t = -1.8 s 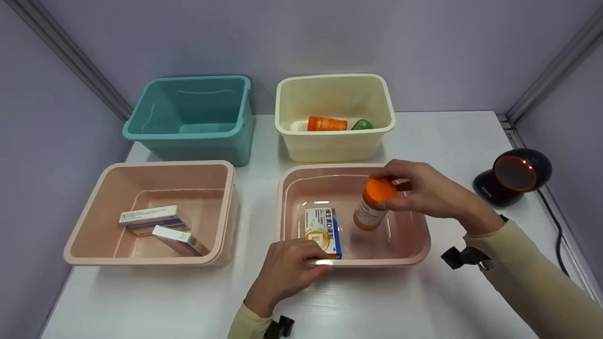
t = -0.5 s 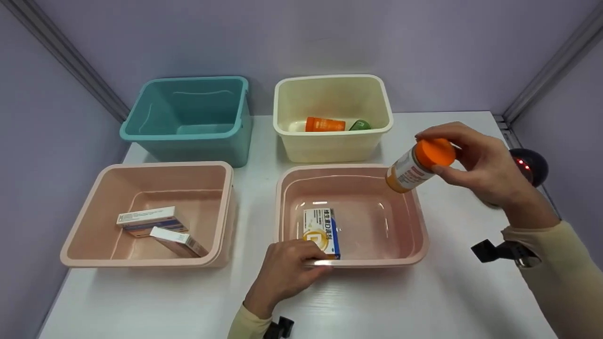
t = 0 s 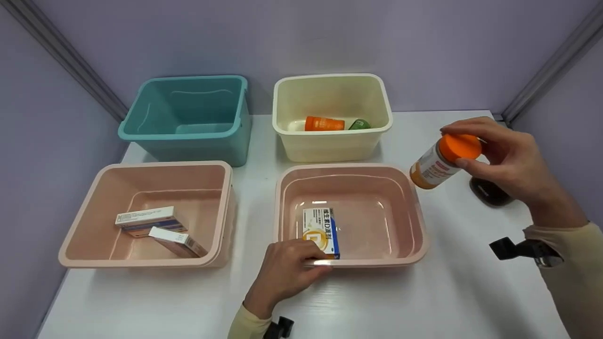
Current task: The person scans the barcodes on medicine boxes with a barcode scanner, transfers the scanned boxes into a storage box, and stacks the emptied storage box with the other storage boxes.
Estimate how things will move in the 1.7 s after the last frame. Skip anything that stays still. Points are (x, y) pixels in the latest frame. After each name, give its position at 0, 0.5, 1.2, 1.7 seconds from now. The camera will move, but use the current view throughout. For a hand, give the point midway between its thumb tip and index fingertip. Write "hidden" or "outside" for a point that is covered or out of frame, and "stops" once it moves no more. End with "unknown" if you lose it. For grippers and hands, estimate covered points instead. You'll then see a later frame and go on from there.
pill bottle with orange cap and white label: (445, 160) (471, 161) (481, 172) (489, 174)
right hand: (454, 148) (477, 152) (484, 161) (490, 163)

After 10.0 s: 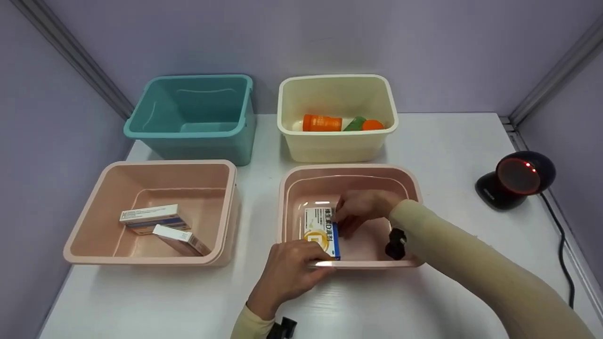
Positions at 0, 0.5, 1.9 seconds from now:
blue, white and yellow vitamin D3 box: (321, 233) (319, 231) (330, 214)
right hand: (330, 222) (327, 217) (338, 184)

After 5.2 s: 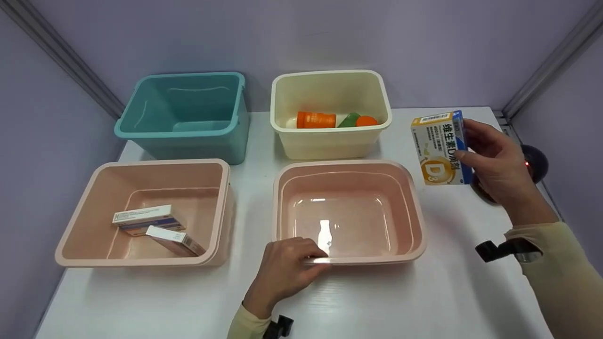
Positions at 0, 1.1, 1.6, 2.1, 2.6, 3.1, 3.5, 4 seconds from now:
blue, white and yellow vitamin D3 box: (441, 149) (477, 170) (491, 179) (492, 186) (493, 175) (476, 160) (452, 154) (404, 149)
right hand: (454, 137) (480, 167) (494, 179) (494, 185) (497, 176) (483, 159) (459, 151) (413, 140)

